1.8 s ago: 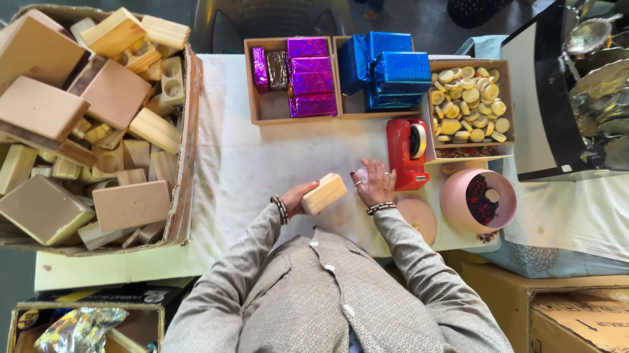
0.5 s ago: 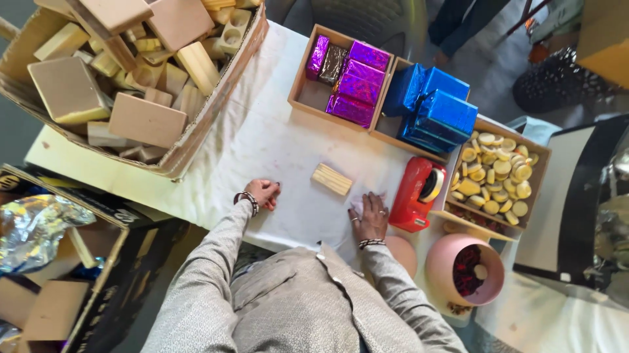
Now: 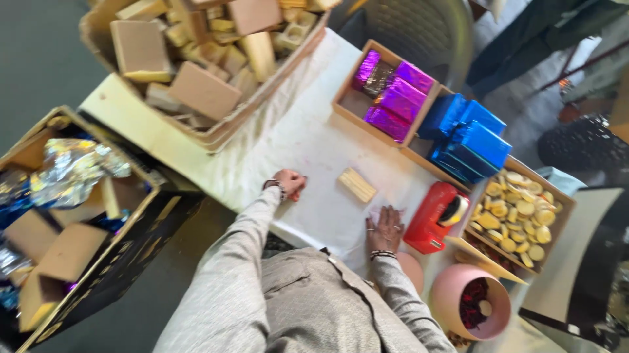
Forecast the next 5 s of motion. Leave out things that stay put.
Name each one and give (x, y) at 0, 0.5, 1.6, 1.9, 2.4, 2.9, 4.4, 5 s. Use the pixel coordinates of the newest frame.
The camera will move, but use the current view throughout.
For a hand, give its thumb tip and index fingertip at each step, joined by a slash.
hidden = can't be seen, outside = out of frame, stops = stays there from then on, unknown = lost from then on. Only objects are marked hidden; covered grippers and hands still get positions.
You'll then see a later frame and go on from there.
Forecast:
purple and silver foil sheet: (77, 172) (77, 172) (77, 172) (77, 172) (77, 172) (108, 170) (250, 207) (298, 226)
left hand: (306, 179)/(303, 188) (294, 200)/(296, 195) (152, 246)/(125, 228) (133, 232)/(118, 228) (72, 215)/(63, 216) (101, 158)/(103, 159) (257, 191)/(266, 181) (289, 207)/(290, 187)
right hand: (368, 219)/(385, 206) (398, 210)/(413, 197) (349, 200)/(355, 182) (351, 200)/(356, 187) (353, 197)/(358, 184) (354, 201)/(358, 185) (277, 203)/(292, 175) (332, 211)/(335, 202)

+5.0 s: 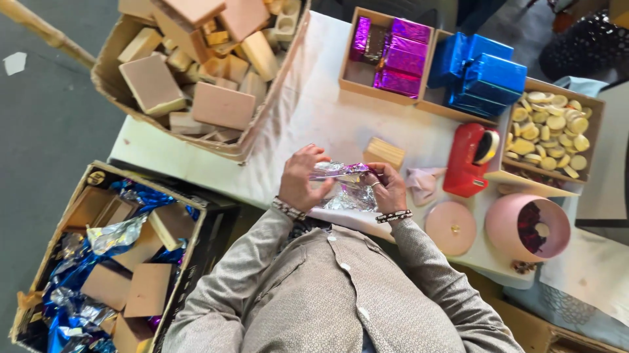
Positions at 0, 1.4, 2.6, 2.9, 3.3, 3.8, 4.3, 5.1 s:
purple and silver foil sheet: (346, 186) (398, 168) (398, 167) (397, 127) (398, 120) (400, 129) (398, 150) (385, 135)
left hand: (330, 178)/(326, 158) (390, 145)/(389, 138) (394, 143)/(402, 131) (391, 116)/(391, 111) (401, 139)/(402, 142) (405, 153)/(403, 152) (388, 137)/(403, 108) (392, 135)/(397, 134)
right hand: (368, 175)/(367, 166) (426, 151)/(421, 152) (417, 155)/(416, 152) (430, 146)/(432, 141) (423, 147)/(429, 140) (418, 151)/(421, 143) (422, 154)/(420, 153) (410, 157)/(413, 147)

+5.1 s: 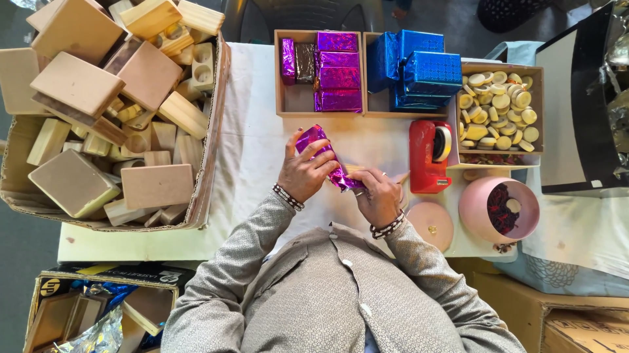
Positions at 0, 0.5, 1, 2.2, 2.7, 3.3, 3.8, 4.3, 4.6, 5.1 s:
small wooden box with swivel lid: (355, 171) hidden hidden hidden hidden hidden hidden hidden (342, 173) (376, 168)
purple and silver foil sheet: (327, 160) (341, 156) (332, 157) (330, 190) (332, 187) (320, 178) (331, 174) (340, 171) (300, 173) (319, 185)
left hand: (330, 164)/(334, 163) (316, 169)/(314, 165) (300, 151)/(300, 151) (344, 179)/(346, 170) (341, 179)/(340, 174) (307, 138)/(311, 145) (309, 140)/(307, 141) (328, 173)/(327, 171) (289, 172)/(288, 175) (306, 184)/(306, 183)
right hand: (353, 185)/(352, 175) (377, 168)/(376, 162) (369, 167)/(376, 151) (357, 169)/(359, 165) (370, 158)/(364, 159) (364, 165)/(361, 167) (365, 169)/(362, 170) (367, 160)/(364, 158) (340, 178)/(346, 156) (374, 181)/(385, 156)

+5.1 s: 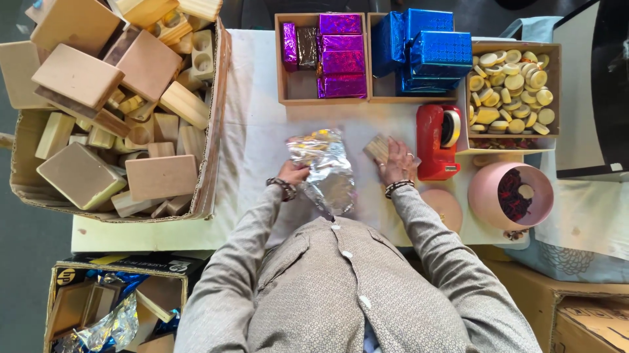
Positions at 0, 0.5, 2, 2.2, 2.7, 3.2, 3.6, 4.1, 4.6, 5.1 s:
small wooden box with swivel lid: (381, 152) (383, 150) (383, 150) (383, 150) (383, 150) (383, 150) (383, 150) (381, 147) (361, 136) (329, 161)
purple and silver foil sheet: (323, 170) (331, 162) stops
left hand: (310, 169)/(310, 168) (304, 165)/(300, 150) (329, 194)/(325, 164) (315, 189)/(312, 160) (321, 202)/(324, 198) (330, 206)/(338, 187) (326, 207)/(337, 188) (328, 207)/(338, 189) (331, 209)/(339, 194) (330, 208)/(336, 195)
right hand: (379, 165)/(390, 140) (335, 195)/(336, 166) (338, 196)/(341, 166) (337, 195)/(341, 166) (348, 183)/(347, 163) (349, 211)/(345, 162) (378, 188)/(381, 183) (379, 159)/(391, 140) (361, 154)/(379, 129) (340, 176)/(329, 150)

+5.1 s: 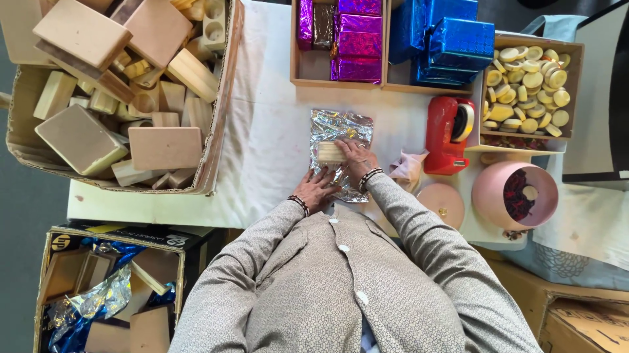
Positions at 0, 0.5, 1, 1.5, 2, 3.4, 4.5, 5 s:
left hand: (333, 201)/(340, 188) (323, 188)/(324, 183) (332, 184)/(331, 178) (331, 186)/(331, 175) (330, 151)/(335, 146) (332, 144)/(351, 151) (326, 145)/(343, 152) (326, 145)/(342, 152)
right hand: (345, 169)/(337, 141) (365, 173)/(367, 160) (351, 159)/(353, 145) (347, 168)/(350, 148) (339, 175)/(347, 154) (342, 193)/(350, 168) (512, 196)/(510, 191) (515, 196)/(513, 191)

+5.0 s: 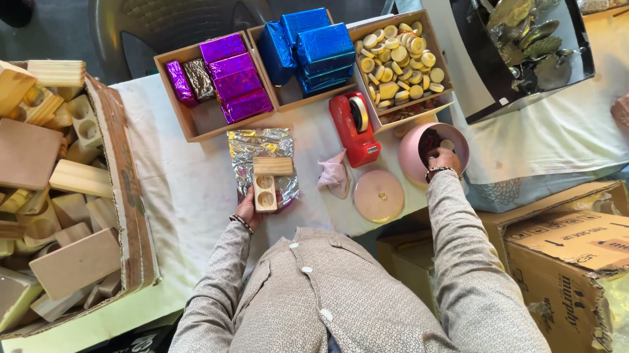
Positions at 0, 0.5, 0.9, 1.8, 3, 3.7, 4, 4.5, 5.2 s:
dark red thread with red bead: hidden (456, 142) (419, 149) (399, 147) hidden (478, 133) (469, 137) (402, 119) hidden
right hand: (432, 158)/(429, 154) (468, 131)/(474, 136) (446, 123)/(450, 127) (446, 111)/(447, 110) (432, 165)/(435, 159) (507, 117)/(507, 115) (498, 126)/(502, 121) (410, 111)/(412, 108) (374, 205)/(379, 198)

